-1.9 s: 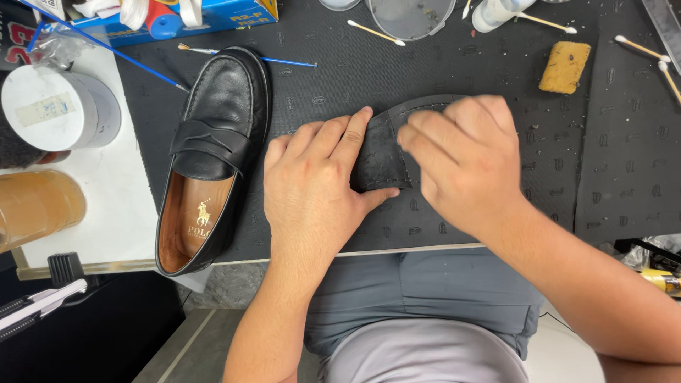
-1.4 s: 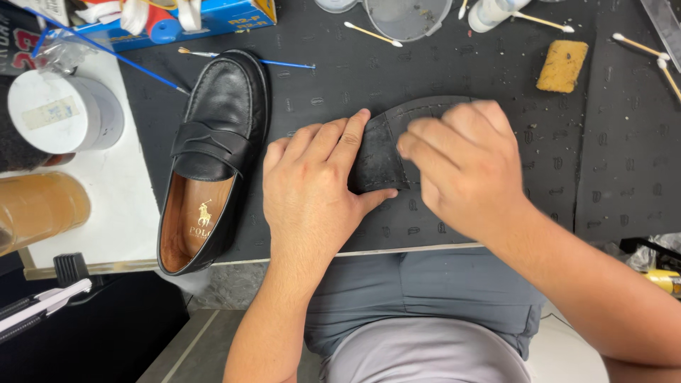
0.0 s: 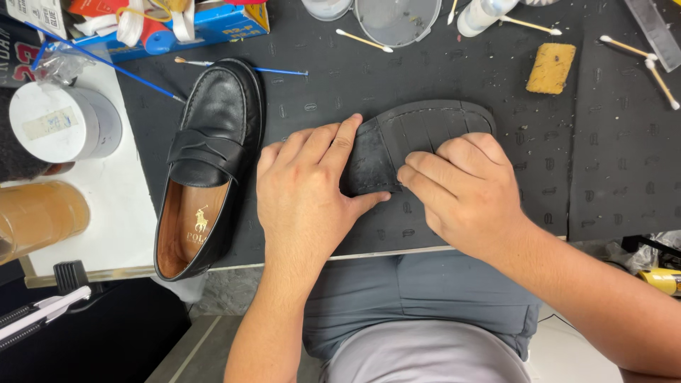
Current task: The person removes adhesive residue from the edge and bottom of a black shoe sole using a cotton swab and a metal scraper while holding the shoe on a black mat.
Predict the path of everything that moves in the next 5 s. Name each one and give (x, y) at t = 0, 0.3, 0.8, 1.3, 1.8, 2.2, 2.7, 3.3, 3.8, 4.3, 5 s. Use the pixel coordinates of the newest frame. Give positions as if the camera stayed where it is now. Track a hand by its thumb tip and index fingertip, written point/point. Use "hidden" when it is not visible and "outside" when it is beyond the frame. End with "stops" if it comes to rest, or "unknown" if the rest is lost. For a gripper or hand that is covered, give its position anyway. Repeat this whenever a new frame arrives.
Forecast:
small metal scraper blade: hidden hidden hidden hidden hidden hidden (407, 176) (402, 163) (392, 126) (393, 145) hidden
right hand: (414, 176)/(403, 170) (416, 172)/(403, 162) (418, 181)/(408, 171) (417, 172)/(410, 169) (416, 166)/(409, 162) (417, 172)/(409, 166) (423, 168)/(410, 166) (413, 155)/(404, 155) (397, 117)/(401, 126) (399, 130)/(394, 132) (395, 120)/(384, 114)

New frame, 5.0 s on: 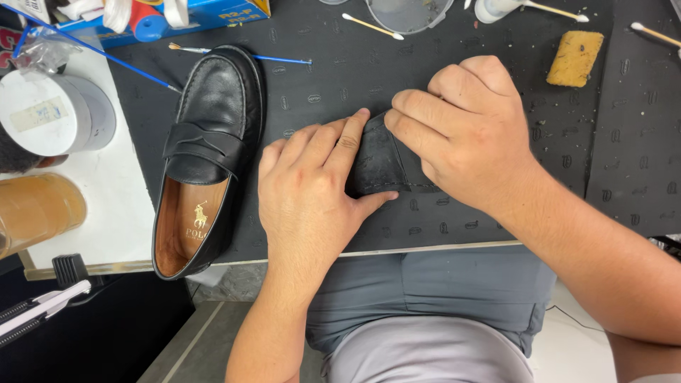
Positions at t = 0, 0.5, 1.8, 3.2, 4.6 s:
black loafer with gray sole: (385, 155) (400, 187) (408, 155) (407, 155) (400, 154)
left hand: (393, 198)/(364, 106) (376, 224)/(399, 139) (389, 219)/(369, 149) (399, 226)/(374, 148) (388, 222)/(364, 144)
right hand: (405, 118)/(393, 112) (465, 204)/(457, 198) (425, 198)/(426, 189) (421, 202)/(422, 190) (433, 195)/(434, 189)

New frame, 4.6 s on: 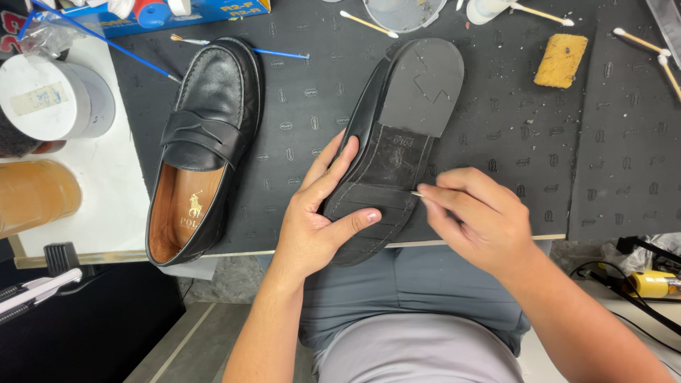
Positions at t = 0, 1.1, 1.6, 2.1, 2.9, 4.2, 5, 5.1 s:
small metal scraper blade: (417, 195) (417, 188) (393, 191) (402, 182) (400, 194) (387, 189) (380, 184) (388, 184)
right hand: (426, 193)/(427, 186) (415, 188)/(411, 178) (400, 195)/(398, 184) (403, 183)/(401, 175) (401, 201)/(398, 185) (398, 197)/(402, 189) (395, 198)/(385, 179) (400, 196)/(394, 178)

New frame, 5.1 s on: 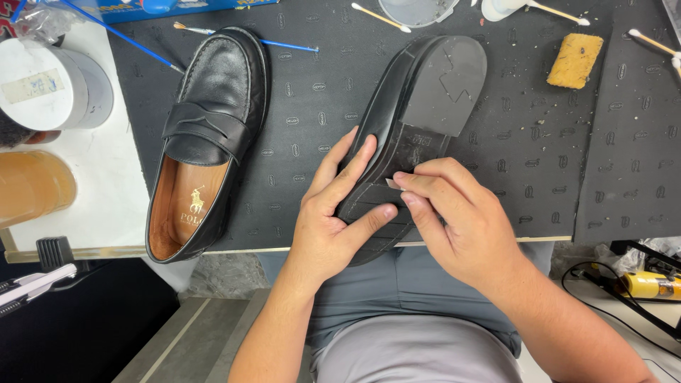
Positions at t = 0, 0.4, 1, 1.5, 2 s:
black loafer with gray sole: (411, 145) (404, 146) (395, 146) (391, 147) (396, 140)
small metal scraper blade: (395, 184) (457, 176) (438, 196) (439, 191) (446, 193)
left hand: (395, 211)/(374, 143) (358, 170)/(350, 165) (376, 174)/(345, 166) (360, 181)/(331, 176) (410, 241)/(417, 242)
right hand: (407, 197)/(401, 178) (452, 177)/(451, 168) (415, 208)/(426, 182) stops

